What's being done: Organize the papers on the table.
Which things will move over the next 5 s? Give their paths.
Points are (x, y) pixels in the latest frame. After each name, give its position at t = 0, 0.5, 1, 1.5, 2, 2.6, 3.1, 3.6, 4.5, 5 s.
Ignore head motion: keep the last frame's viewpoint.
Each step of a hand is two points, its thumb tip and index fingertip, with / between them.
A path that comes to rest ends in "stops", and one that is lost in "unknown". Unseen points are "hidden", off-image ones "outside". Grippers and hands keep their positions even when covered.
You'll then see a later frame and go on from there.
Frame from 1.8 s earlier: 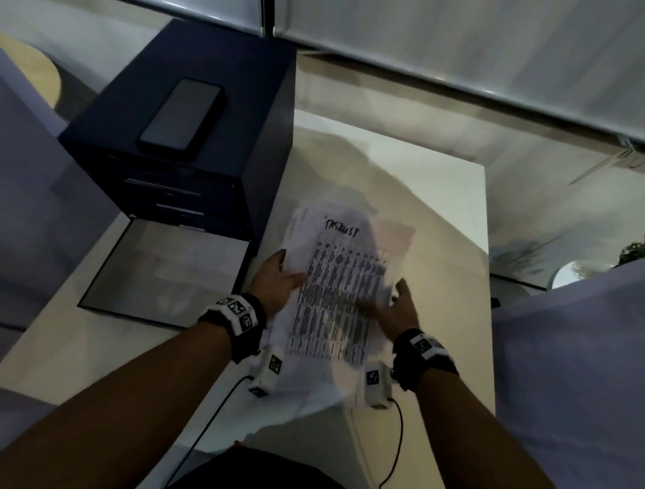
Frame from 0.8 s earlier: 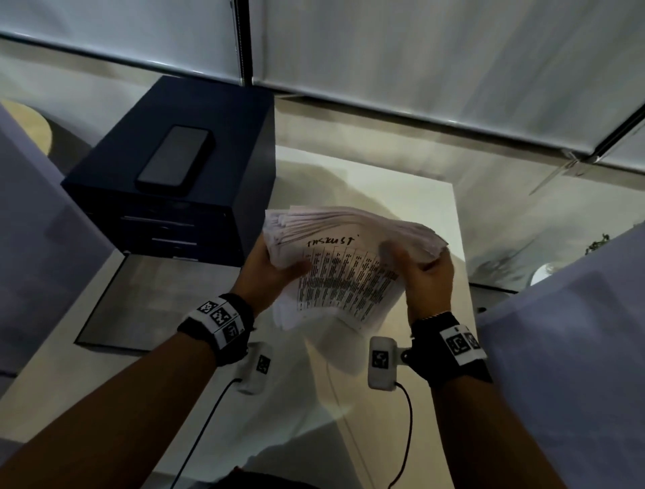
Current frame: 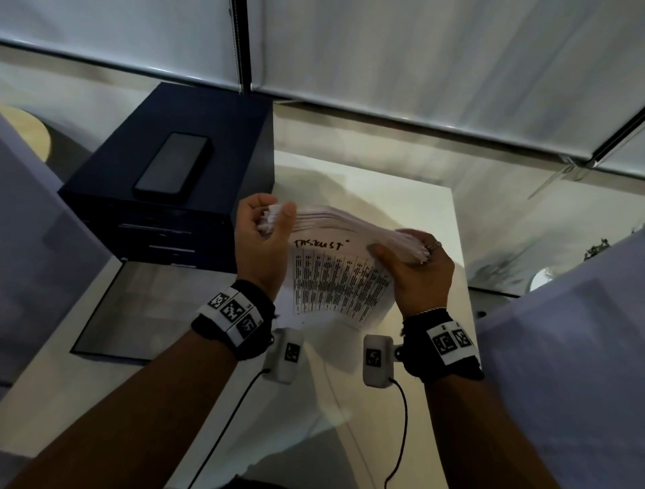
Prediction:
stack of printed papers: (341, 264) (343, 269) (345, 274) (349, 269) (352, 269) (354, 262) (343, 266) (343, 264) (340, 266) (352, 265)
left hand: (293, 210)/(276, 202) (307, 243)/(290, 224) (304, 238)/(288, 226) (299, 200)/(298, 210) (316, 189)/(306, 201) (322, 242)/(316, 223) (318, 259)/(307, 234) (308, 246)/(304, 225) (298, 194)/(295, 196) (317, 245)/(311, 224)
right hand: (376, 249)/(396, 237) (384, 248)/(406, 242) (387, 256)/(406, 248) (415, 246)/(408, 246) (379, 265)/(410, 243) (400, 249)/(415, 241) (425, 226)/(428, 218) (379, 253)/(396, 242) (372, 268)/(386, 255) (390, 255)/(405, 251)

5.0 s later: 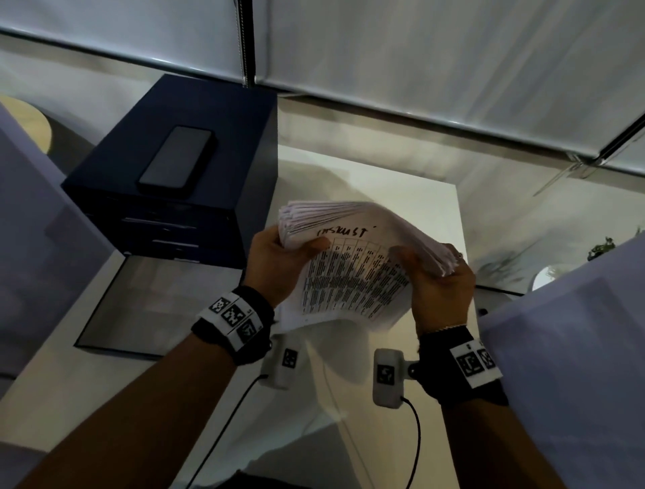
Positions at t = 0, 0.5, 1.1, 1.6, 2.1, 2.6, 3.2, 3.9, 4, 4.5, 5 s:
stack of printed papers: (357, 264) (352, 270) (351, 266) (348, 262) (342, 279) (336, 271) stops
left hand: (322, 244)/(316, 223) (298, 209)/(301, 214) (301, 196)/(306, 213) (299, 191)/(308, 197) (318, 259)/(307, 235) (274, 214)/(283, 221) (308, 225)/(289, 215) (311, 262)/(287, 240) (310, 273)/(292, 249) (307, 274)/(301, 250) (306, 261)/(301, 241)
right hand: (395, 255)/(411, 251) (422, 242)/(424, 238) (389, 255)/(422, 231) (385, 246)/(420, 223) (388, 261)/(413, 246) (410, 233)/(419, 225) (381, 251)/(397, 248) (362, 274)/(384, 252) (360, 275)/(381, 254) (421, 228)/(416, 225) (366, 260)/(403, 233)

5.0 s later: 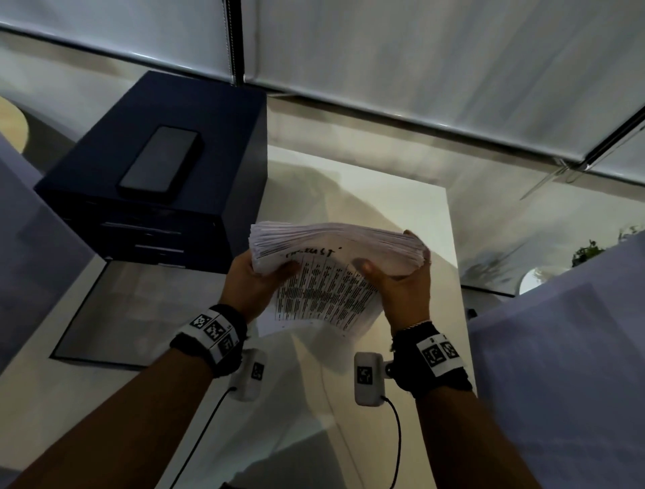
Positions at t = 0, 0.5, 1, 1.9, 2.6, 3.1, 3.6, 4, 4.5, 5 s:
stack of printed papers: (329, 274) (330, 267) (331, 269) (326, 269) (326, 269) (324, 268) (323, 269) (338, 241) (344, 276) (348, 270)
left hand: (296, 266)/(292, 246) (300, 276)/(295, 250) (298, 272)/(300, 246) (302, 280)/(288, 255) (288, 278)/(280, 260) (289, 279)/(284, 256) (254, 241)/(258, 242) (304, 242)/(295, 231) (285, 236)/(291, 226) (295, 224)/(294, 194)
right hand: (358, 266)/(396, 237) (352, 282)/(373, 261) (327, 309)/(350, 289) (341, 300)/(361, 280) (339, 298)/(368, 274) (356, 259)/(388, 209) (355, 258)/(396, 209) (372, 240)/(387, 227) (376, 283)/(393, 266) (375, 283)/(387, 263)

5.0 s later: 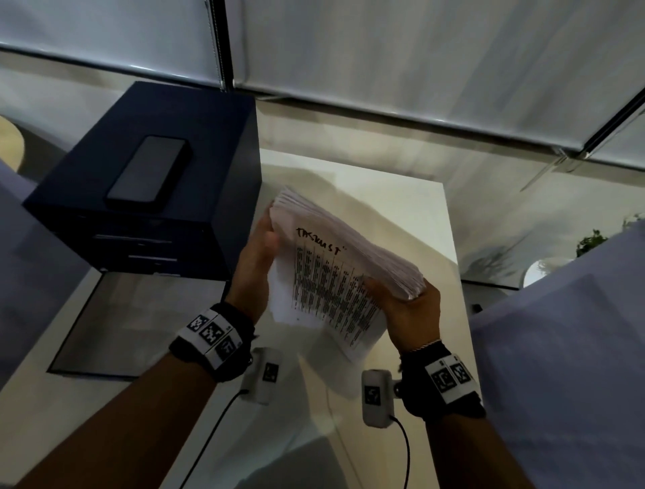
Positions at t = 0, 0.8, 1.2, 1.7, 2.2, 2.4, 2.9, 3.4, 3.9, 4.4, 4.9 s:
stack of printed papers: (339, 272) (337, 274) (333, 281) (337, 277) (339, 274) (337, 277) (338, 279) (331, 265) (336, 270) (331, 312) (334, 309)
left hand: (281, 228)/(282, 198) (289, 258)/(284, 244) (285, 288)/(273, 262) (300, 287)/(276, 239) (311, 258)/(291, 232) (308, 257)/(291, 233) (320, 251)/(276, 185) (295, 231)/(285, 225) (274, 272)/(266, 261) (265, 306)/(264, 286) (307, 300)/(300, 276)
right hand: (368, 284)/(379, 264) (367, 286)/(383, 273) (357, 298)/(373, 275) (363, 296)/(378, 275) (412, 253)/(412, 236) (418, 249)/(420, 234) (369, 280)/(378, 266) (384, 261)/(461, 231) (393, 289)/(407, 281) (394, 318)/(406, 301) (373, 319)/(385, 271)

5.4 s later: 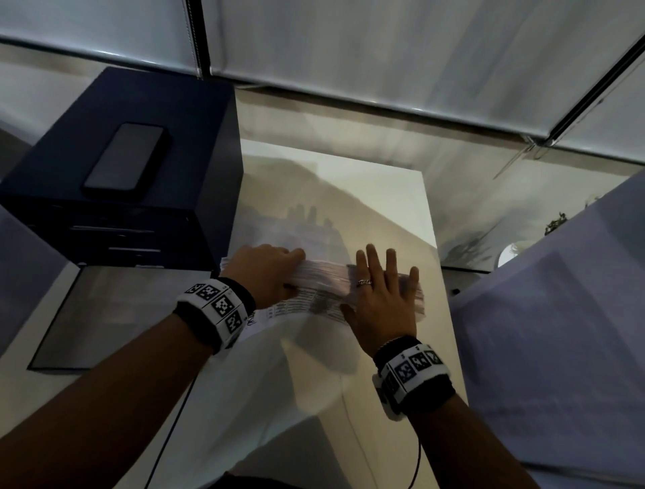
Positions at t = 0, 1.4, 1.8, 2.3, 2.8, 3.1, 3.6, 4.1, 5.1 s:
stack of printed papers: (321, 288) (319, 289) (312, 286) (319, 273) (309, 284) (313, 284) (323, 281) (319, 281) (330, 231)
left hand: (299, 287)/(299, 262) (297, 283)/(293, 273) (289, 278)/(289, 273) (284, 259)/(286, 245) (289, 281)/(285, 265) (291, 281)/(288, 265) (301, 283)/(297, 262) (311, 289)/(307, 255) (278, 243)/(276, 228)
right hand: (339, 304)/(361, 254) (348, 292)/(349, 262) (330, 305)/(342, 260) (350, 265)/(350, 257) (330, 286)/(347, 239) (332, 300)/(353, 251) (341, 292)/(364, 244) (329, 300)/(344, 244) (363, 248)/(372, 229)

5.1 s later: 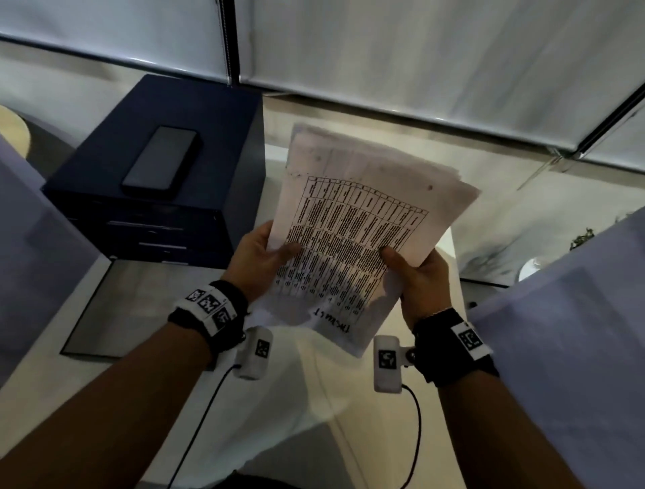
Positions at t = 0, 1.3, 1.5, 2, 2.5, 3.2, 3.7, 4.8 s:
stack of printed papers: (351, 236) (326, 259) (328, 259) (327, 259) (323, 260) (321, 260) (332, 258) (329, 267)
left hand: (300, 245)/(298, 230) (269, 199)/(281, 214) (269, 196)/(274, 222) (303, 241)/(296, 221) (284, 223)/(275, 210) (265, 228)/(252, 199) (291, 241)/(283, 220) (295, 245)/(276, 220)
right hand: (383, 254)/(392, 236) (403, 235)/(393, 224) (390, 235)/(403, 219) (364, 247)/(377, 254) (372, 243)/(398, 226) (357, 272)/(371, 253) (371, 255)/(381, 240) (364, 271)/(414, 232)

